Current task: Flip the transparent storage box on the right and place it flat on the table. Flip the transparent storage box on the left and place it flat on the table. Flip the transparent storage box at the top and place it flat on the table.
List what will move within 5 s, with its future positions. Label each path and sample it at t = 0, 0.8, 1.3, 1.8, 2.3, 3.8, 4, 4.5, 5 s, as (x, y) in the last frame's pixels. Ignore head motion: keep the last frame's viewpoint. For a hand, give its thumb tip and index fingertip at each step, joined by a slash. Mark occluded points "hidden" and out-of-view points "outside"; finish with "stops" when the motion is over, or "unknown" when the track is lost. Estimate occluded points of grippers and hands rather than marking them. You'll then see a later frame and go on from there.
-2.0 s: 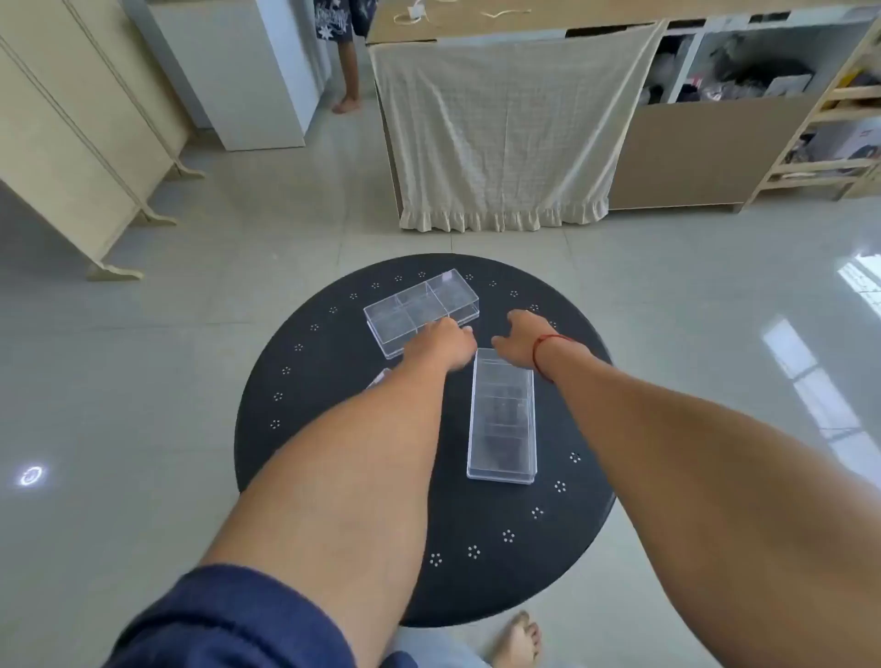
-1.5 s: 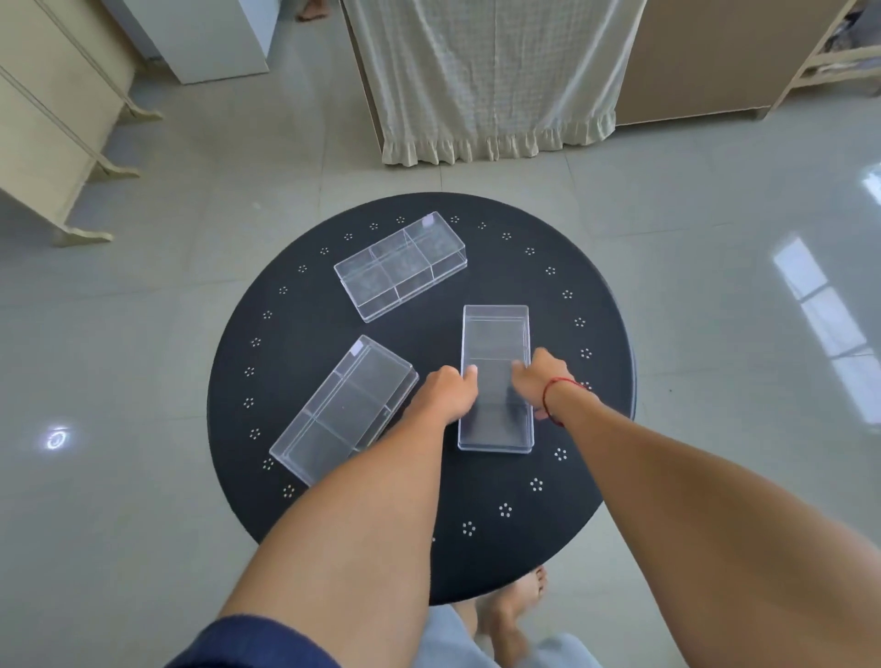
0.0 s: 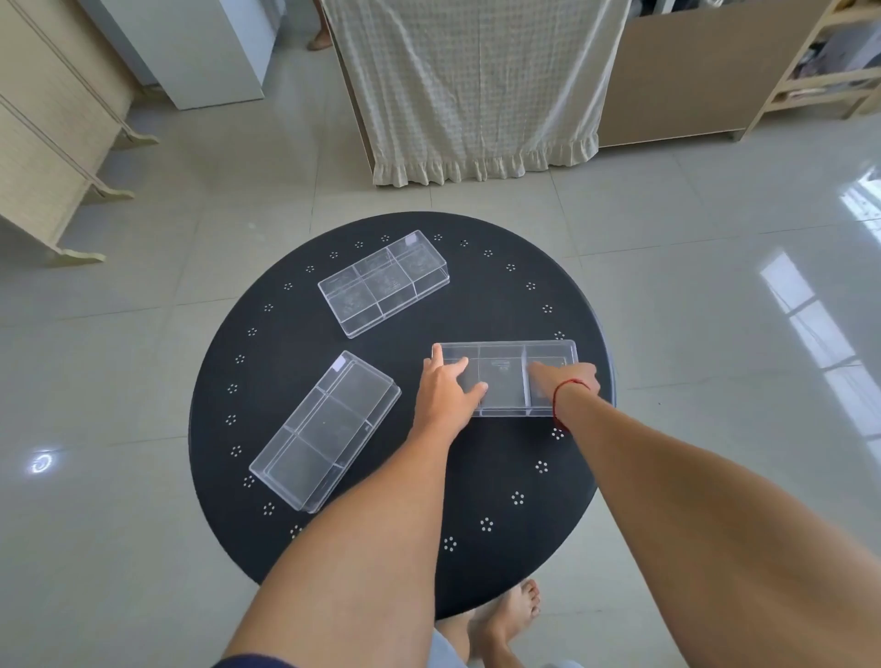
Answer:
transparent three-compartment storage box: (505, 377) (493, 395) stops
transparent three-compartment storage box: (325, 431) (325, 431) (237, 395) (259, 379) (249, 376) (353, 455) stops
transparent three-compartment storage box: (384, 282) (384, 282) (384, 282) (384, 282) (384, 282) (384, 282) (384, 282) (380, 276) (378, 301)
left hand: (480, 382)/(462, 357) (399, 394)/(370, 372) (322, 382)/(319, 363) (284, 364)/(247, 386) (243, 337)/(208, 349) (311, 404)/(294, 373) (326, 343)/(309, 324) (357, 290)/(327, 269) (345, 301)/(300, 283)
right hand: (533, 365)/(575, 375) (446, 382)/(448, 339) (347, 387)/(368, 366) (334, 351)/(380, 346) (328, 322)/(359, 338) (346, 394)/(369, 354) (359, 346)/(382, 313) (401, 278)/(434, 247) (390, 296)/(451, 270)

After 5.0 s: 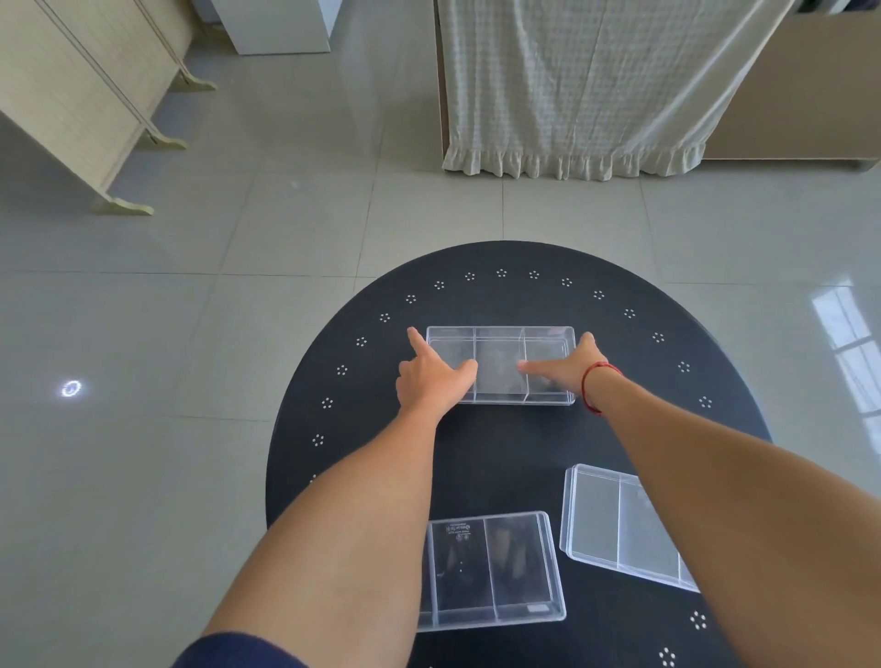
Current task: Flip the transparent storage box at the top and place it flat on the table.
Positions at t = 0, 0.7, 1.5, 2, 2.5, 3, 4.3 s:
transparent three-compartment storage box: (500, 364) (509, 352) (530, 385) (536, 387) (500, 364) (444, 340) (382, 322)
left hand: (465, 363)/(409, 327) (449, 323)/(420, 310) (503, 396)/(476, 385) (527, 388)/(497, 342) (494, 370)/(471, 330) (432, 351)/(405, 311) (392, 334)/(373, 303)
right hand: (520, 364)/(589, 335) (558, 309)/(607, 306) (584, 391)/(601, 379) (577, 401)/(593, 344) (533, 382)/(553, 336) (444, 357)/(463, 321) (434, 332)/(449, 297)

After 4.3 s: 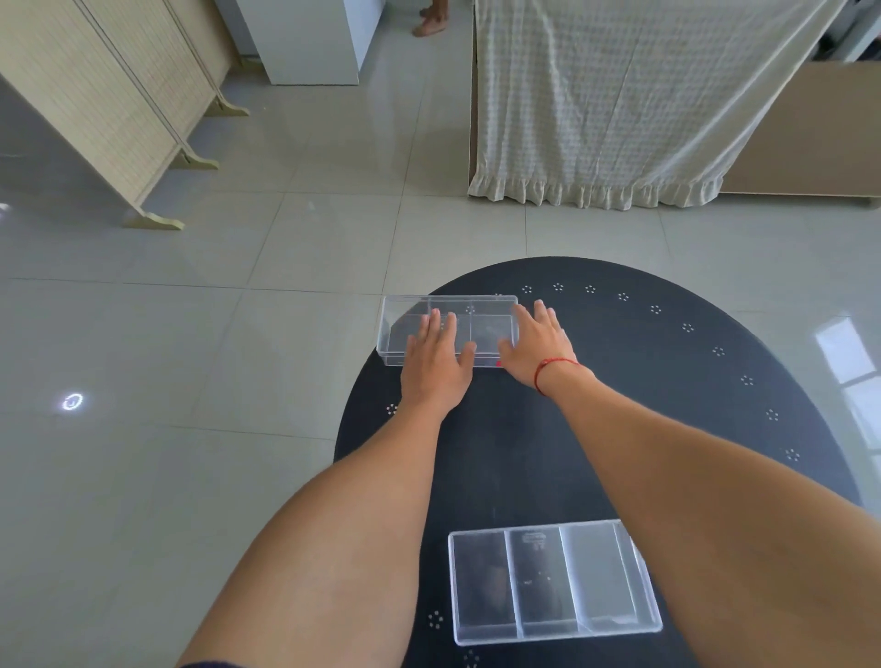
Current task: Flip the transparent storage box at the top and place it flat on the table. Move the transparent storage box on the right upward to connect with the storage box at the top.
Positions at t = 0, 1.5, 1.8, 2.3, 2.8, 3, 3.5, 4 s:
transparent three-compartment storage box: hidden (637, 449) (529, 447) (467, 434) (451, 407) (447, 400) (445, 394) (445, 393)
left hand: (468, 339)/(446, 310) (604, 444)/(583, 403) (505, 446)/(484, 409) (460, 447)/(427, 405) (445, 418)/(417, 379) (441, 412)/(412, 374) (438, 406)/(411, 370) (438, 404)/(408, 367)
right hand: (508, 338)/(520, 305) (641, 468)/(645, 411) (558, 466)/(542, 412) (496, 454)/(487, 404) (481, 423)/(474, 379) (476, 418)/(470, 374) (473, 413)/(470, 370) (472, 411)/(471, 368)

